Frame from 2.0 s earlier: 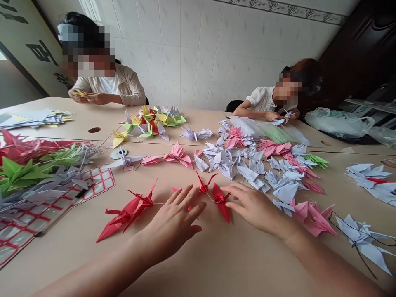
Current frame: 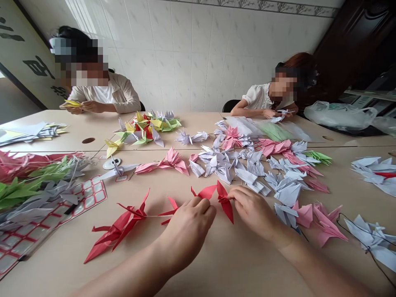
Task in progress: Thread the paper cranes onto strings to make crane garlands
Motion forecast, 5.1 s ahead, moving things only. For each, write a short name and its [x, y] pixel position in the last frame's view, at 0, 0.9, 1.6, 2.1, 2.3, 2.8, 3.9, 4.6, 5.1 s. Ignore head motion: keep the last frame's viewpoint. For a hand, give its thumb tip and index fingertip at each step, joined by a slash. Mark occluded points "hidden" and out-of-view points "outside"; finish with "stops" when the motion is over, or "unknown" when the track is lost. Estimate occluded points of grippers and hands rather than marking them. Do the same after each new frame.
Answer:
string of red paper cranes: [176, 212] [191, 215] [194, 216] [194, 214] [194, 212] [193, 212] [180, 221] [175, 221] [180, 222]
left hand: [199, 219]/[207, 229] [208, 248]/[209, 260] [195, 221]/[190, 227] [180, 218]/[187, 225] [181, 223]/[186, 232] [171, 214]/[173, 222] [130, 229]/[138, 215] [119, 233]/[129, 213] [131, 229]/[136, 216]
right hand: [240, 199]/[227, 202] [231, 195]/[223, 198] [238, 199]/[232, 194] [233, 229]/[227, 232] [237, 222]/[229, 231] [234, 215]/[226, 220] [158, 244]/[156, 236] [159, 240]/[160, 230] [153, 262]/[155, 241]

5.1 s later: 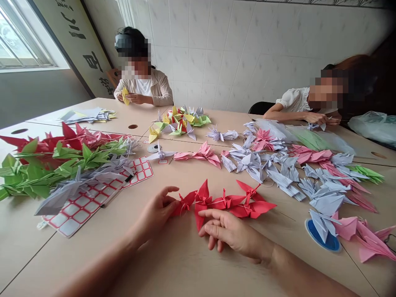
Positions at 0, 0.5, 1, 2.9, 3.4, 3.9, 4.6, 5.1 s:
string of red paper cranes: [222, 202] [223, 201] [219, 201] [223, 206] [217, 202] [212, 199] [214, 202] [225, 203]
left hand: [183, 199]/[181, 191] [176, 202]/[181, 202] [172, 194]/[171, 195] [175, 194]/[173, 192] [175, 194]/[174, 194] [173, 195]/[177, 196] [170, 193]/[173, 195] [215, 229]/[231, 215]
right hand: [204, 226]/[198, 213] [206, 236]/[196, 221] [253, 218]/[248, 215] [283, 202]/[259, 201] [249, 214]/[233, 205] [197, 216]/[191, 198] [247, 220]/[236, 202] [262, 217]/[254, 203]

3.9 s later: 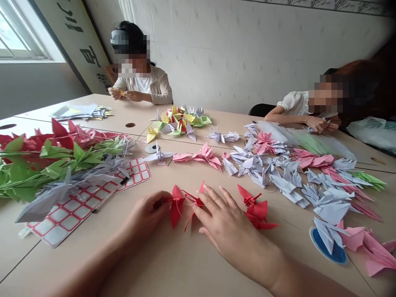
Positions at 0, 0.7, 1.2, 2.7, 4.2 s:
string of red paper cranes: [213, 206] [216, 209] [225, 210] [219, 201] [216, 196]
left hand: [172, 201]/[176, 201] [169, 199]/[171, 201] [217, 239]/[234, 225] [224, 209]/[228, 209] [223, 225]/[231, 215]
right hand: [198, 224]/[191, 205] [252, 231]/[241, 210] [267, 226]/[258, 211] [263, 204]/[255, 203] [274, 208]/[270, 209]

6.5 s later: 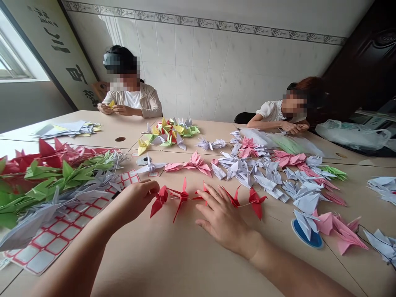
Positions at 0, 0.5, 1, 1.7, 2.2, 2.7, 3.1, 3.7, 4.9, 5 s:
string of red paper cranes: [203, 196] [202, 198] [203, 198] [189, 191] [197, 189] [198, 178] [202, 180] stops
left hand: [156, 191]/[155, 199] [154, 193]/[154, 200] [167, 190]/[174, 177] [187, 201]/[187, 199] [221, 178]/[220, 171] [205, 175]/[206, 169] [213, 174]/[206, 172] [215, 175]/[210, 168] [210, 180]/[215, 158] [211, 177]/[213, 157]
right hand: [195, 221]/[194, 211] [167, 231]/[164, 213] [274, 197]/[272, 181] [235, 193]/[230, 197] [219, 174]/[214, 169] [223, 163]/[216, 161] [221, 169]/[219, 165] [218, 175]/[216, 165] [220, 175]/[216, 173] [220, 172]/[218, 175]

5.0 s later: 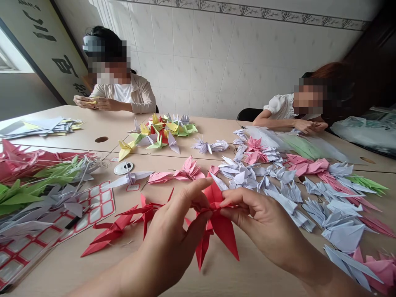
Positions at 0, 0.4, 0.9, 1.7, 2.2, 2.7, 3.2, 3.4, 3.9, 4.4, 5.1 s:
string of red paper cranes: [192, 221] [195, 217] [194, 217] [196, 216] [201, 222] stops
left hand: [206, 213]/[210, 181] [213, 210]/[206, 176] [213, 214]/[218, 215] [219, 210]/[212, 213] [213, 206]/[214, 202] [218, 214]/[216, 213] [209, 204]/[212, 201] [213, 206]/[212, 206] [223, 217]/[225, 214] [210, 220]/[213, 227] [212, 217]/[213, 223]
right hand: [221, 206]/[217, 209] [223, 201]/[223, 205] [225, 207]/[226, 213] [225, 214]/[221, 218] [225, 211]/[226, 206] [223, 216]/[224, 218] [224, 206]/[228, 207] [225, 205]/[225, 210] [229, 206]/[231, 220] [228, 211]/[232, 228] [227, 208]/[229, 224]

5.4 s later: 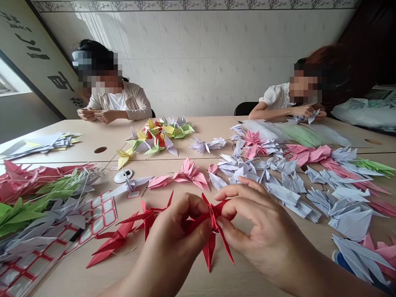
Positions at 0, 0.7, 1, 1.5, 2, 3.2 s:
string of red paper cranes: [195, 224] [196, 223] [197, 220] [205, 221] [206, 227] [207, 222]
left hand: [216, 218]/[209, 224] [203, 203]/[200, 188] [204, 206]/[202, 185] [206, 213]/[205, 181] [219, 225]/[220, 215] [216, 231]/[212, 222]
right hand: [222, 209]/[226, 226] [225, 217]/[214, 209] [225, 220]/[217, 217] [229, 204]/[224, 206] [232, 225]/[219, 224] [223, 229]/[221, 229]

